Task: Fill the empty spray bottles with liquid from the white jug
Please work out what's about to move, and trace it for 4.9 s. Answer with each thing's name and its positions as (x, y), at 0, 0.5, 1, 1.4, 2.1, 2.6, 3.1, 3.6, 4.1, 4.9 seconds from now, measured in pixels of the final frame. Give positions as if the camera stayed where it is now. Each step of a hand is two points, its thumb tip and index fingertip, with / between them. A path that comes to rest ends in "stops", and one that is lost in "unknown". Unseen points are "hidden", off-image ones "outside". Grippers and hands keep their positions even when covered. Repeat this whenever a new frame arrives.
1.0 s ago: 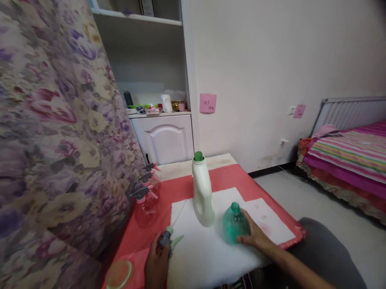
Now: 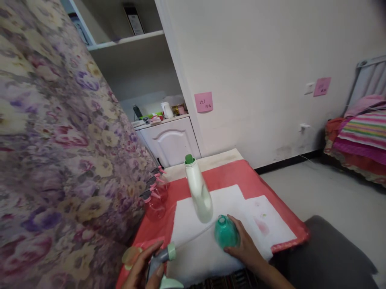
grey and green spray head: (173, 233) (178, 235) (220, 199) (223, 218) (219, 226) (217, 219) (219, 219) (218, 219) (218, 217) (220, 220)
right hand: (227, 249)/(228, 217) (229, 250)/(228, 217) (229, 250)/(228, 217) (229, 250)/(228, 217) (230, 250)/(228, 217) (229, 250)/(228, 218) (229, 249)/(228, 217) (228, 250)/(228, 217) (229, 249)/(228, 217) (231, 221)/(219, 209)

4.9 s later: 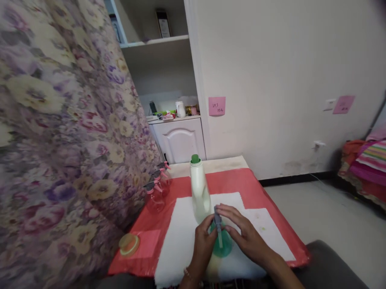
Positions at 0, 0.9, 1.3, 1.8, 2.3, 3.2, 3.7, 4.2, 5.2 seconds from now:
left hand: (219, 227)/(221, 216) (219, 230)/(220, 217) (202, 225)/(207, 211) (209, 228)/(223, 214) (208, 229)/(222, 214) (209, 228)/(222, 213) (209, 228)/(221, 214) (211, 231)/(222, 216) (209, 228)/(211, 209)
right hand: (228, 226)/(218, 212) (222, 231)/(219, 220) (219, 228)/(216, 221) (219, 229)/(215, 217) (219, 227)/(217, 217) (218, 229)/(215, 216) (219, 229)/(215, 219) (219, 229)/(217, 220) (224, 238)/(224, 219)

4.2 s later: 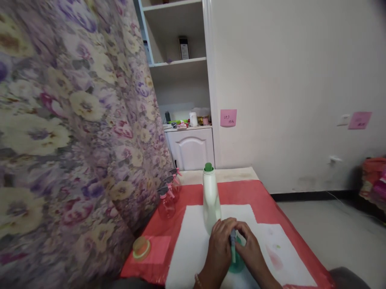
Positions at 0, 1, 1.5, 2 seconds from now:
green spray bottle: (236, 258) (235, 254) (233, 250) (234, 254)
grey and green spray head: (233, 237) (232, 230) (228, 230) (229, 233)
left hand: (226, 239)/(238, 225) (224, 236)/(225, 217) (234, 251)/(228, 230) (239, 264)/(226, 231)
right hand: (233, 239)/(231, 230) (238, 249)/(237, 229) (242, 257)/(240, 235) (245, 260)/(241, 238)

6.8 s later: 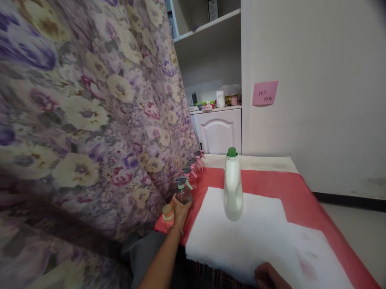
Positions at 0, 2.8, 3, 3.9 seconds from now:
left hand: (186, 196)/(179, 192) (214, 229)/(209, 215) (215, 228)/(210, 214) (225, 229)/(221, 214)

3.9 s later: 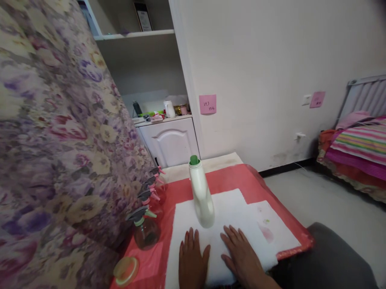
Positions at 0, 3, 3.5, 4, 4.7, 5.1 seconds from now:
right hand: (227, 254)/(220, 235) (289, 214)/(296, 226) (285, 209)/(285, 211) (286, 205)/(286, 205) (227, 257)/(221, 246) (236, 256)/(229, 248)

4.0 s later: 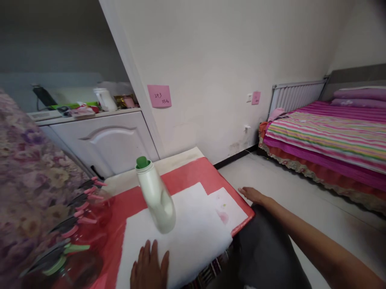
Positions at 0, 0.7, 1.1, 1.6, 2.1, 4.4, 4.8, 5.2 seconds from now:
white jug with green spout: (156, 197) (156, 197) (156, 197) (156, 197) (156, 197) (206, 164) stops
left hand: (164, 258)/(159, 244) (164, 261)/(155, 248) (169, 269)/(163, 252) outside/(160, 269) outside/(145, 280) unknown
right hand: (238, 191)/(239, 191) (188, 263)/(181, 255) (197, 258)/(190, 253) (198, 260)/(191, 254) (197, 259)/(191, 254) (206, 169)/(207, 167) (216, 189)/(216, 190) (202, 194)/(205, 194)

